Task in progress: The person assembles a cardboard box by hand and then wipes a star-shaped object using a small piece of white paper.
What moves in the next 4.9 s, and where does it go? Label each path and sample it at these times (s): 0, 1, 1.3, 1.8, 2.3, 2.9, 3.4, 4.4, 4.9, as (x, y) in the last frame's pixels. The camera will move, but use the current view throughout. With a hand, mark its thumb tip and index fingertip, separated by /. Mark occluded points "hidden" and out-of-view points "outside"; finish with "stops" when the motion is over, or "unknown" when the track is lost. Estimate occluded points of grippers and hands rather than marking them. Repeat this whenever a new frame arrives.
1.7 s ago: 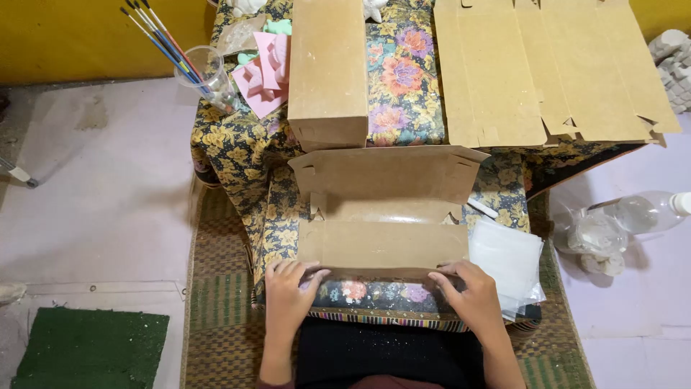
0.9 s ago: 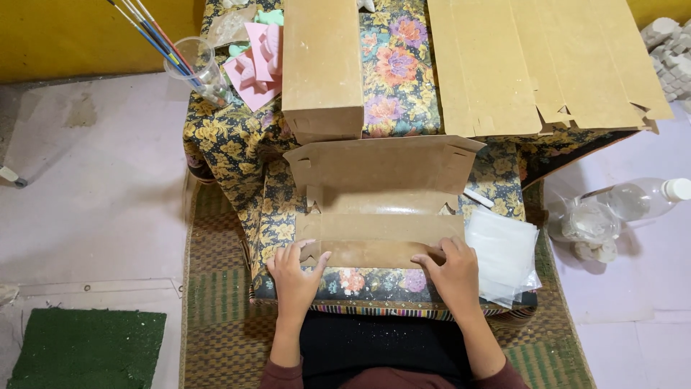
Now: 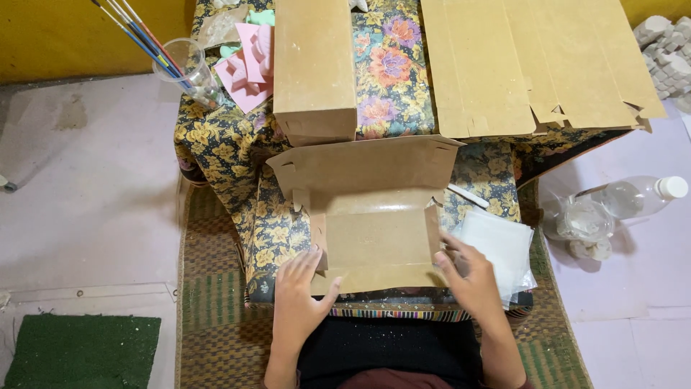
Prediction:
left hand: (340, 280)/(321, 251) (466, 258)/(439, 246) (440, 251)/(447, 248) (436, 249)/(445, 248) (443, 255)/(450, 252) (339, 279)/(348, 264) (310, 264)/(309, 259) (323, 254)/(318, 262) (330, 256)/(319, 258)
right hand: (437, 256)/(439, 232) (451, 284)/(459, 289) (454, 269)/(457, 270) (447, 263)/(452, 253) (448, 252)/(448, 242) (450, 234)/(454, 221) (311, 300)/(304, 284) (329, 280)/(340, 289) (322, 275)/(329, 282)

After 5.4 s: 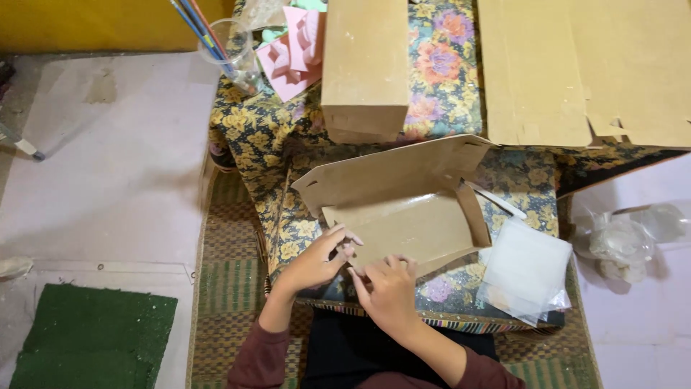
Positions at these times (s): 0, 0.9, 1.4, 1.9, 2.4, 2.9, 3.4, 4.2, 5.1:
brown folding cardboard box: (395, 207) (375, 225) (371, 222) (372, 223) (371, 224) (362, 226) (362, 226) (420, 207) (419, 192)
left hand: (355, 248)/(362, 246) (316, 264)/(312, 238) (397, 286)/(401, 279) (405, 286)/(400, 286) (404, 283)/(399, 290) (398, 289)/(393, 287) (358, 275)/(361, 262) (397, 286)/(399, 275) (352, 239)/(365, 235)
right hand: (353, 271)/(365, 281) (426, 265)/(407, 265) (458, 256)/(430, 238) (426, 254)/(419, 262) (419, 270)/(415, 277) (412, 287)/(389, 271) (422, 315)/(418, 316) (478, 160)/(515, 121) (382, 247)/(381, 253)

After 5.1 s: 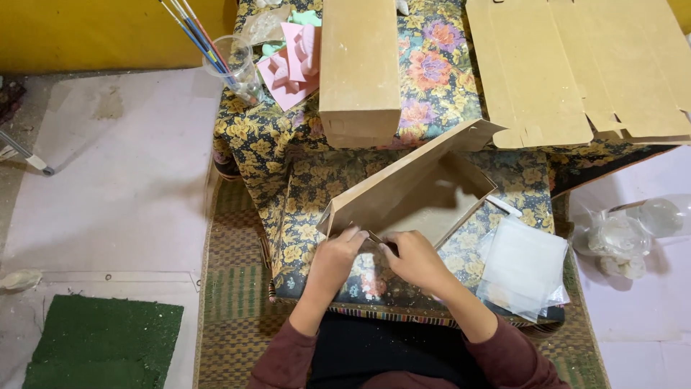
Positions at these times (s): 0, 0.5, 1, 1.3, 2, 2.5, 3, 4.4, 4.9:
brown folding cardboard box: (416, 194) (414, 196) (415, 196) (412, 194) (420, 194) (418, 205) (384, 233) (395, 233) (395, 229)
left hand: (353, 242)/(365, 238) (357, 246)/(364, 236) (365, 251)/(368, 245) (361, 253)/(376, 245) (359, 253)/(373, 243) (391, 287)/(369, 259) (320, 264)/(294, 253) (450, 243)/(449, 244) (454, 246)/(450, 256)
right hand: (382, 248)/(381, 254) (378, 263)/(382, 226) (395, 264)/(398, 257) (385, 259)/(387, 259) (383, 256)/(386, 258) (479, 199)/(506, 174) (471, 241)/(492, 241) (482, 229)/(481, 219) (472, 232)/(476, 228)

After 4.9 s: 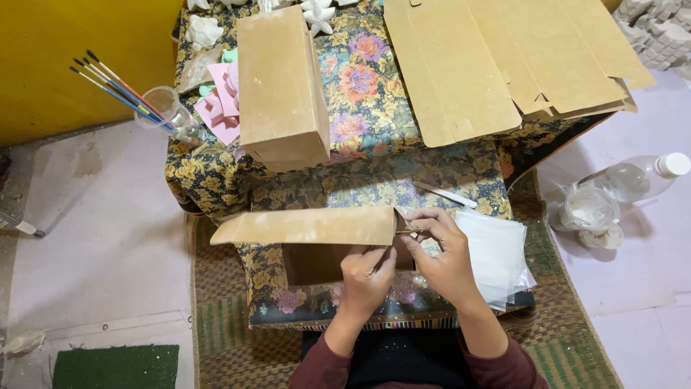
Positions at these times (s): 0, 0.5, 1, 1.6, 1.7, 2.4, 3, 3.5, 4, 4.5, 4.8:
brown folding cardboard box: (333, 242) (329, 232) (330, 228) (327, 231) (327, 233) (349, 226) stops
left hand: (395, 249)/(392, 260) (395, 247)/(395, 249) (393, 253)/(396, 244) (399, 255)/(397, 237) (398, 257)/(399, 240) (275, 244)/(226, 230) (280, 254)/(278, 250) (264, 242)/(277, 244) (266, 243)/(275, 243) (274, 242)/(278, 243) (278, 243)/(280, 245)
right hand: (403, 234)/(407, 230) (404, 233)/(409, 229) (406, 238)/(405, 235) (398, 253)/(397, 231) (400, 257)/(401, 232) (423, 186)/(417, 164) (273, 250)/(296, 223) (292, 240)/(293, 239) (288, 246)/(288, 245) (288, 250)/(287, 249) (288, 252)/(291, 252)

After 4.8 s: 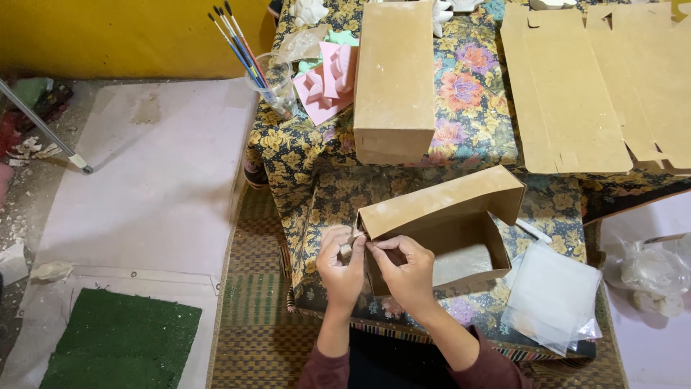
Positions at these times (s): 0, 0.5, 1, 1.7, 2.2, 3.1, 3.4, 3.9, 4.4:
left hand: (363, 235)/(363, 236) (360, 239)/(361, 240) (366, 242)/(362, 244) (369, 239)/(368, 242) (358, 239)/(360, 241) (358, 242)/(363, 244) (377, 254)/(357, 242) (362, 236)/(364, 240) (356, 241)/(349, 236)
right hand: (371, 245)/(374, 246) (373, 243)/(376, 247) (377, 248)/(379, 252) (374, 246)/(380, 250) (369, 245)/(374, 249) (378, 253)/(379, 258) (383, 243)/(399, 260) (376, 237)/(383, 252) (368, 245)/(363, 235)

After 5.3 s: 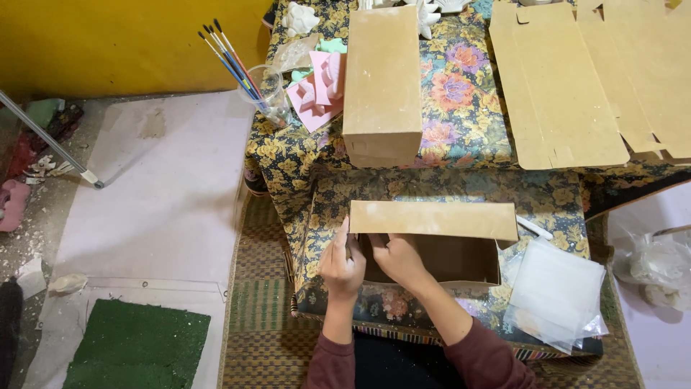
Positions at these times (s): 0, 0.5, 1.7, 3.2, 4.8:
brown folding cardboard box: (432, 243) (420, 254) (426, 254) (420, 250) (431, 273)
white plaster starfish: (428, 19) (428, 19) (428, 19) (428, 19) (451, 61)
left hand: (348, 235)/(346, 221) (344, 228)/(334, 210) (390, 253)/(372, 225) (377, 258)/(387, 247) (355, 300)/(350, 284)
right hand: (372, 237)/(365, 219) (400, 275)/(394, 257) (442, 252)/(460, 204) (473, 257)/(458, 246) (461, 68)/(453, 39)

